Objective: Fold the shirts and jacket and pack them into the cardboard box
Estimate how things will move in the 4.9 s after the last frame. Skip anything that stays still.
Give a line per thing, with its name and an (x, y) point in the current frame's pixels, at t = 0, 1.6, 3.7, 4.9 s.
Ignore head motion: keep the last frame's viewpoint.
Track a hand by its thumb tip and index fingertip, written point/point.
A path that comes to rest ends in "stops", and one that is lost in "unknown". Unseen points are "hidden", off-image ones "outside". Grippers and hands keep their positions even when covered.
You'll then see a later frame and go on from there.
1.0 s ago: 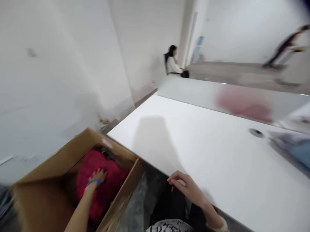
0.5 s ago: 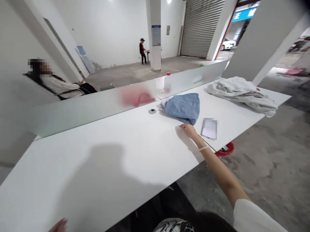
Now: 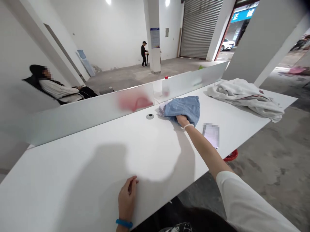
blue checked shirt: (184, 108) (108, 166) (124, 193) (132, 169)
left hand: (136, 180)/(137, 178) (92, 185)/(92, 188) (63, 179)/(62, 169) (122, 168)/(119, 163)
right hand: (175, 115)/(173, 112) (153, 122)/(154, 120) unknown

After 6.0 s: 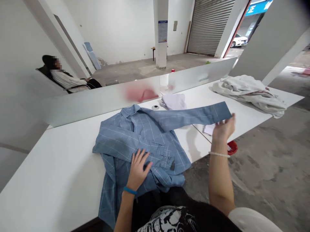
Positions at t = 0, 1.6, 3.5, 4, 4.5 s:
blue checked shirt: (143, 148) (135, 164) (137, 155) (137, 156) (131, 154)
left hand: (149, 164)/(148, 154) outside unknown

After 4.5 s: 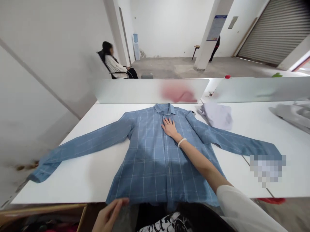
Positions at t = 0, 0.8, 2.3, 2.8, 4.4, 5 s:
blue checked shirt: (162, 153) (167, 151) (167, 151) (167, 151) (174, 156) (172, 157)
smartphone: (266, 170) (266, 170) (271, 165) (263, 160) (268, 158) (268, 158)
left hand: (123, 202)/(128, 202) (151, 176)/(142, 162) (178, 176)/(171, 159) (177, 176)/(171, 159) (177, 177)/(171, 161) (139, 157)/(148, 155)
right hand: (162, 125)/(163, 120) (164, 131)/(162, 125) (276, 169)/(284, 166) (254, 153)/(286, 157) (309, 130)/outside (194, 154)/(190, 148)

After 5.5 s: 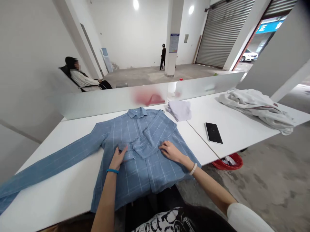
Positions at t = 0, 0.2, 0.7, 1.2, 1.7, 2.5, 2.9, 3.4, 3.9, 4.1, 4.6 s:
left hand: (127, 147)/(125, 145) (125, 141)/(121, 136) (116, 163)/(105, 157) (64, 183)/(64, 177) (12, 178)/(17, 176) (75, 148)/(73, 141) (125, 167)/(129, 163) unknown
right hand: (162, 152)/(159, 152) (153, 159)/(148, 160) (166, 130)/(164, 130) (129, 177)/(122, 163) (123, 185)/(117, 171) (141, 143)/(132, 144) (139, 147)/(139, 141) (160, 145)/(160, 143) (170, 152)/(168, 151) (171, 155)/(167, 155) (168, 138)/(164, 138)

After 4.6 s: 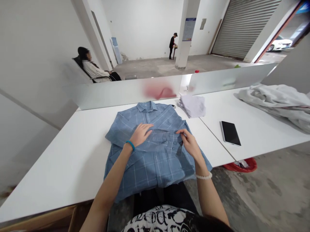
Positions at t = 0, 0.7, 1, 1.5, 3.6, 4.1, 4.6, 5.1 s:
left hand: (151, 132)/(154, 128) (141, 138)/(142, 137) (131, 117)/(128, 114) (64, 139)/(68, 140) (120, 108)/(120, 102) (121, 116)/(121, 112) (123, 129)/(121, 124) (142, 129)/(138, 123)
right hand: (181, 135)/(176, 135) (180, 116)/(175, 115) (140, 122)/(134, 114) (138, 141)/(133, 139) unknown

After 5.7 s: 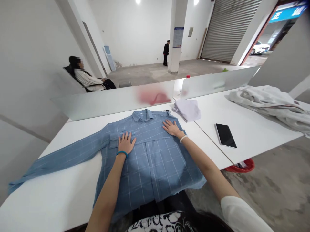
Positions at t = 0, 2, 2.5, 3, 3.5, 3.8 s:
blue checked shirt: (146, 156) (146, 156) (144, 161) (142, 163) (146, 158) (146, 158)
right hand: (164, 126)/(164, 122) (170, 134)/(169, 127) (170, 134)/(169, 128) (170, 133)/(169, 128) (161, 126)/(159, 124) (131, 128)/(135, 128)

